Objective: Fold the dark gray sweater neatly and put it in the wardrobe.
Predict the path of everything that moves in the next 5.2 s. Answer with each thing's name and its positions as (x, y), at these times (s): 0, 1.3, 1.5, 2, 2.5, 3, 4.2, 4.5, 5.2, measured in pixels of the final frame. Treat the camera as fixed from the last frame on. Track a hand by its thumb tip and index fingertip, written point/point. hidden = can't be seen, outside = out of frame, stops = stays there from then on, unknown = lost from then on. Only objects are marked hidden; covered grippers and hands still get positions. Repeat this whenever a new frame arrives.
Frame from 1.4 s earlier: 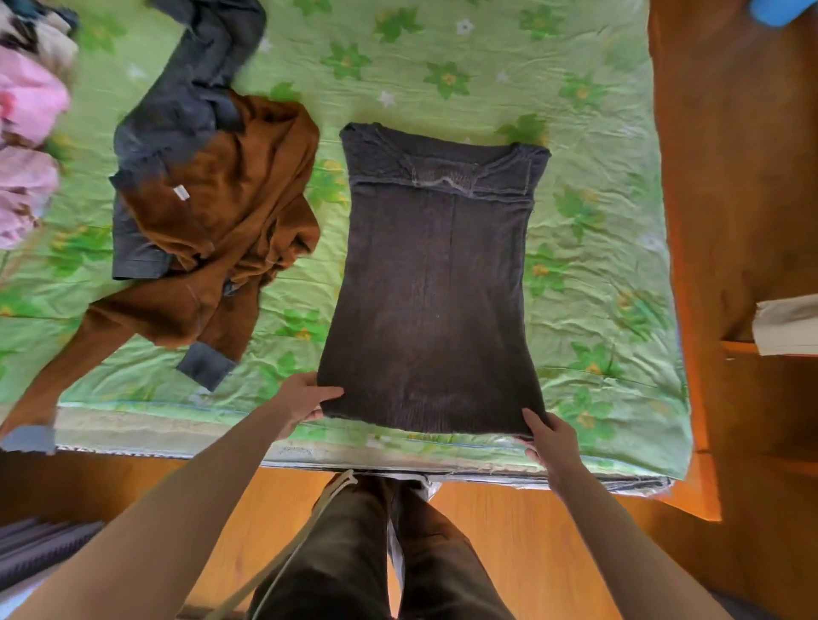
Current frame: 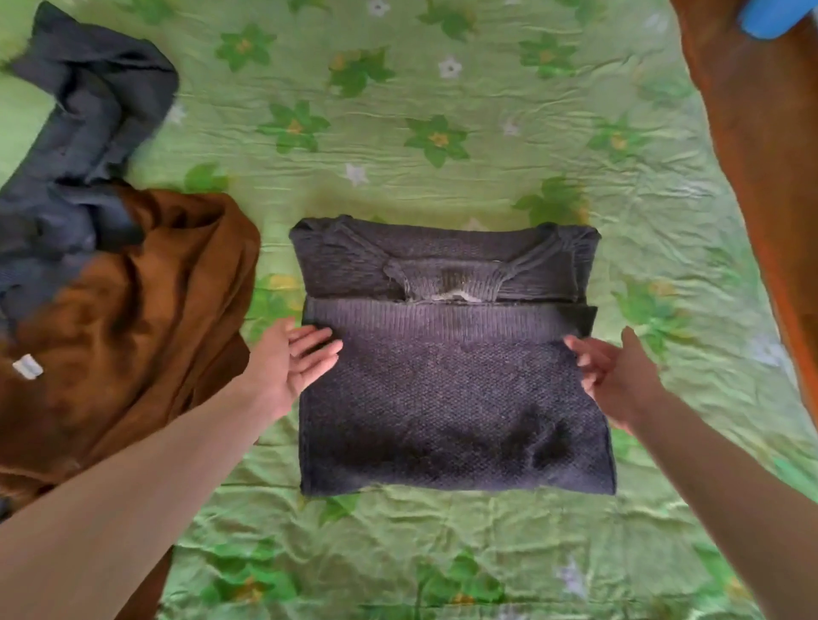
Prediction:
dark gray knit sweater: (450, 358) (457, 358) (458, 362) (468, 433) (466, 367) (454, 340) stops
left hand: (297, 326)/(320, 332) (302, 484)/(319, 436) (306, 485)/(324, 431) (300, 604)/(323, 525) (275, 341)/(284, 358) (311, 267)/(298, 277) (474, 360)/(474, 312) (459, 340)/(451, 296) (447, 337)/(430, 293)
right hand: (615, 331)/(578, 342) (623, 477)/(574, 421) (592, 490)/(581, 435) (660, 554)/(625, 508) (638, 337)/(631, 352) (591, 277)/(609, 281) (574, 322)/(617, 297) (480, 329)/(488, 284) (562, 306)/(609, 311)

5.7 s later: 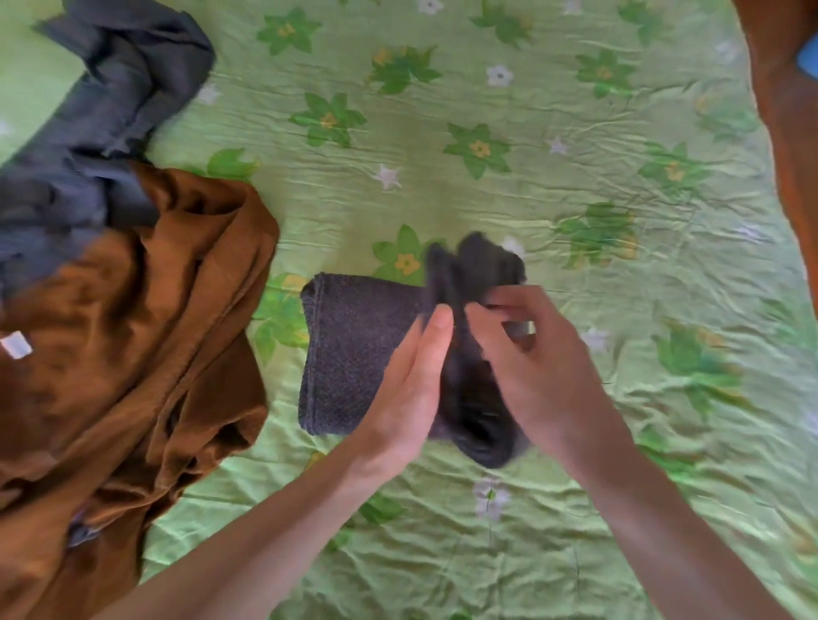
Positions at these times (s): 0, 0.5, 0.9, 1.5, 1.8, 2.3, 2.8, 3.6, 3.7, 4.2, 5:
dark gray knit sweater: (415, 355) (382, 355) (383, 347) (393, 366) (487, 507) hidden hidden hidden hidden hidden hidden
left hand: (450, 311)/(480, 309) (323, 334)/(297, 315) (356, 349)/(341, 302) (363, 351)/(357, 346) (414, 487)/(403, 434) unknown
right hand: (476, 307)/(478, 304) (381, 354)/(403, 302) (377, 346)/(400, 297) (428, 351)/(441, 338) (602, 521)/(607, 436) unknown

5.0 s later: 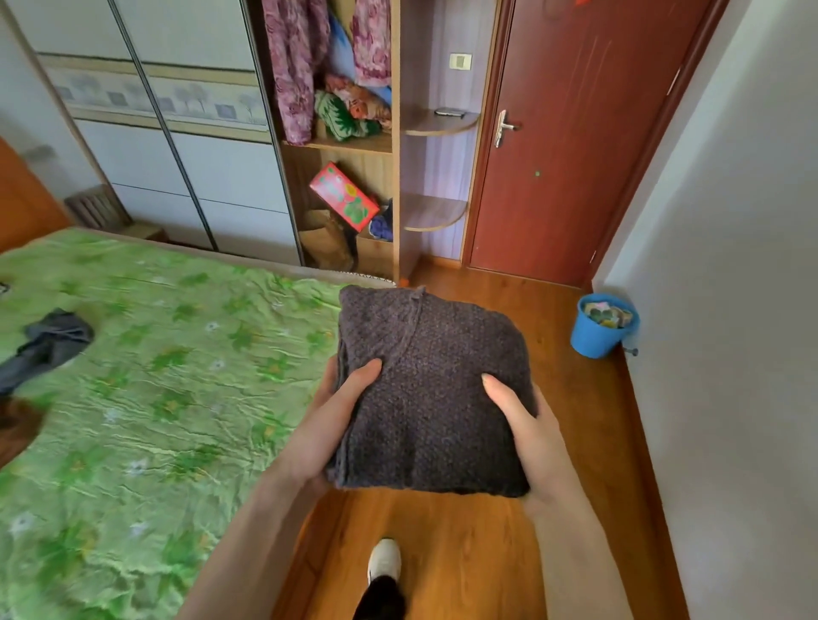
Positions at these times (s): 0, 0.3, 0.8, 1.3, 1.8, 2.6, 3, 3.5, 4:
dark gray knit sweater: (432, 392) (423, 280) (414, 201) (437, 148) (419, 128) (343, 116) (286, 120) (251, 112) (201, 100)
left hand: (382, 364)/(369, 339) (387, 257)/(377, 253) (388, 183)/(380, 184) (419, 134)/(410, 134) (402, 120)/(395, 119) (330, 110)/(320, 114) (276, 113)/(261, 126) (241, 104)/(228, 116) (190, 93)/(182, 110)
right hand: (486, 378)/(499, 356) (460, 260)/(473, 263) (439, 183)/(451, 196) (454, 135)/(460, 146) (435, 113)/(435, 125) (350, 104)/(346, 113) (290, 106)/(284, 120) (251, 100)/(247, 113) (206, 83)/(200, 97)

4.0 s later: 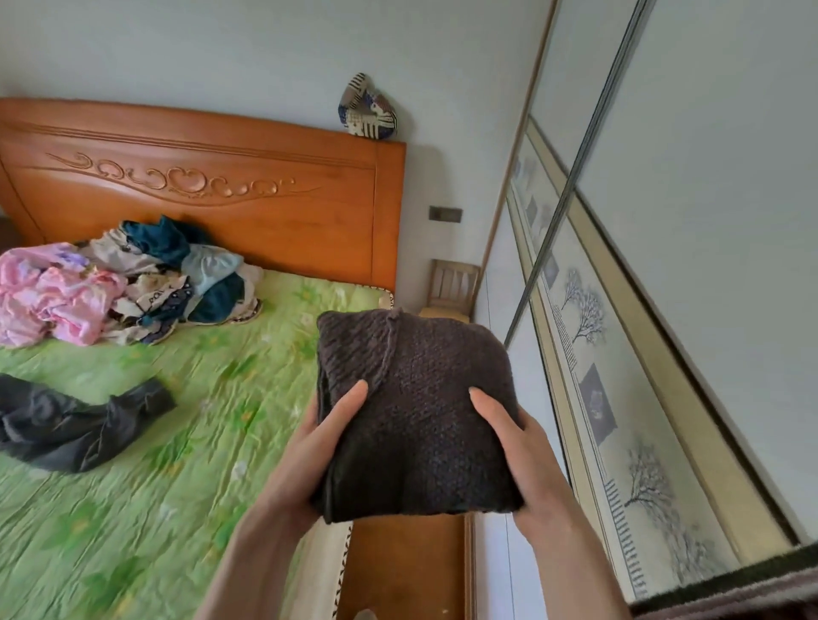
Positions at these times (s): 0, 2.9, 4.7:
dark gray knit sweater: (417, 415) (540, 289) hidden
white sliding wardrobe door with tree pattern: (613, 396) (623, 363) (708, 497)
left hand: (372, 393)/(366, 385) (515, 241)/(521, 255) unknown
right hand: (474, 398)/(471, 384) (631, 307)/(664, 269) (817, 380)/outside

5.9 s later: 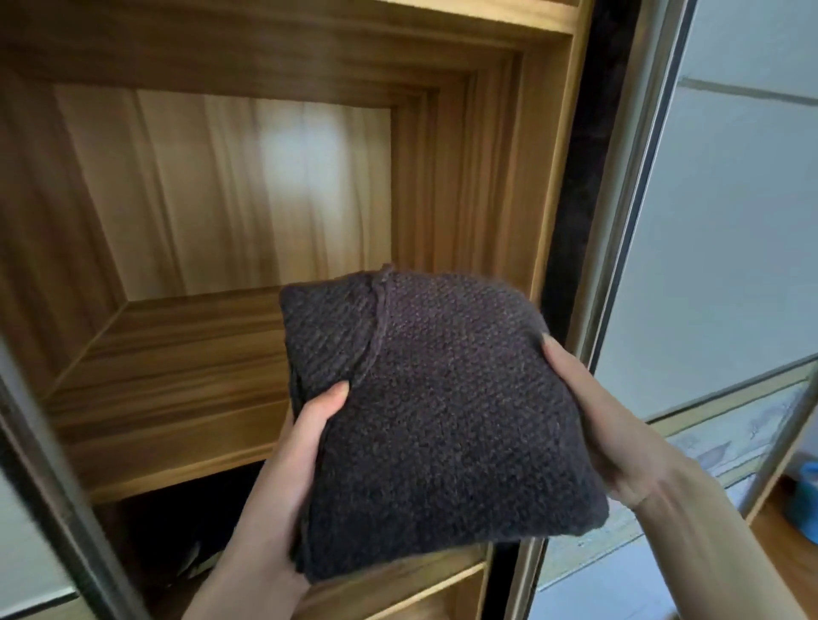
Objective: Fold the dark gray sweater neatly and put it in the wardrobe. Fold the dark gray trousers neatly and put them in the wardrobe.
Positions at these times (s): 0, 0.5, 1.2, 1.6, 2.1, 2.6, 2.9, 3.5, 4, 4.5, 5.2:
dark gray knit sweater: (441, 419) (400, 337) (397, 353) (395, 352) (395, 352) hidden hidden hidden hidden hidden hidden
left hand: (309, 391)/(313, 395) (342, 300)/(332, 314) (364, 324)/(358, 297) (366, 314)/(363, 284) (612, 462)/(595, 410) outside outside outside outside outside outside
right hand: (538, 350)/(484, 355) (430, 284)/(449, 270) (408, 326)/(414, 288) (432, 327)/(441, 272) (718, 521)/(781, 451) outside outside outside outside outside outside

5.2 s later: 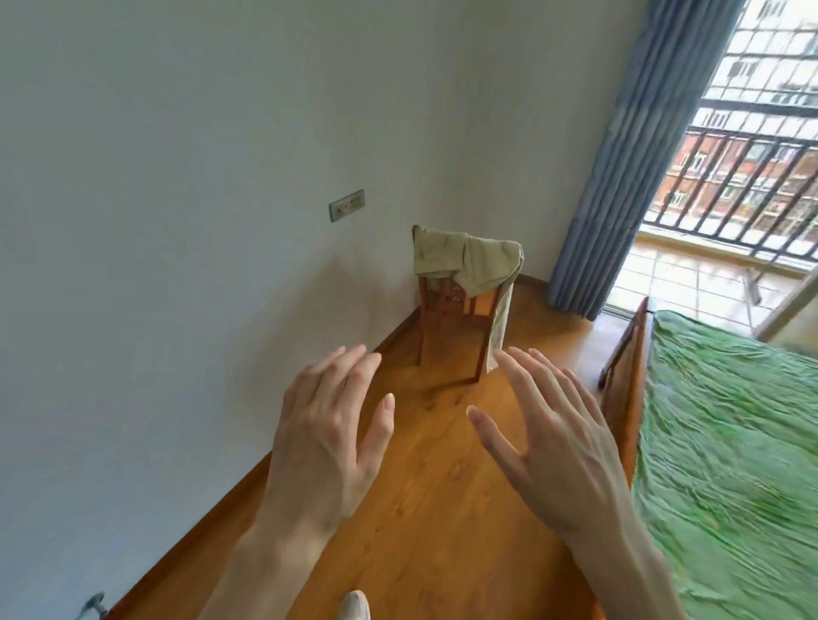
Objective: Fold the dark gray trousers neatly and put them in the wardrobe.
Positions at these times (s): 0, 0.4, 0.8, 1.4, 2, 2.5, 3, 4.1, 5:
left hand: (390, 398)/(376, 361) (421, 258)/(425, 248) (476, 228)/(481, 219) (578, 166)/(574, 166) (620, 149)/(619, 145) (670, 138)/(674, 135) (739, 131)/(745, 131) outside outside
right hand: (475, 408)/(499, 355) (481, 281)/(512, 258) (529, 244)/(565, 232) (627, 185)/(651, 176) (649, 155)/(669, 146) (696, 136)/(718, 135) (760, 136)/(786, 142) outside outside

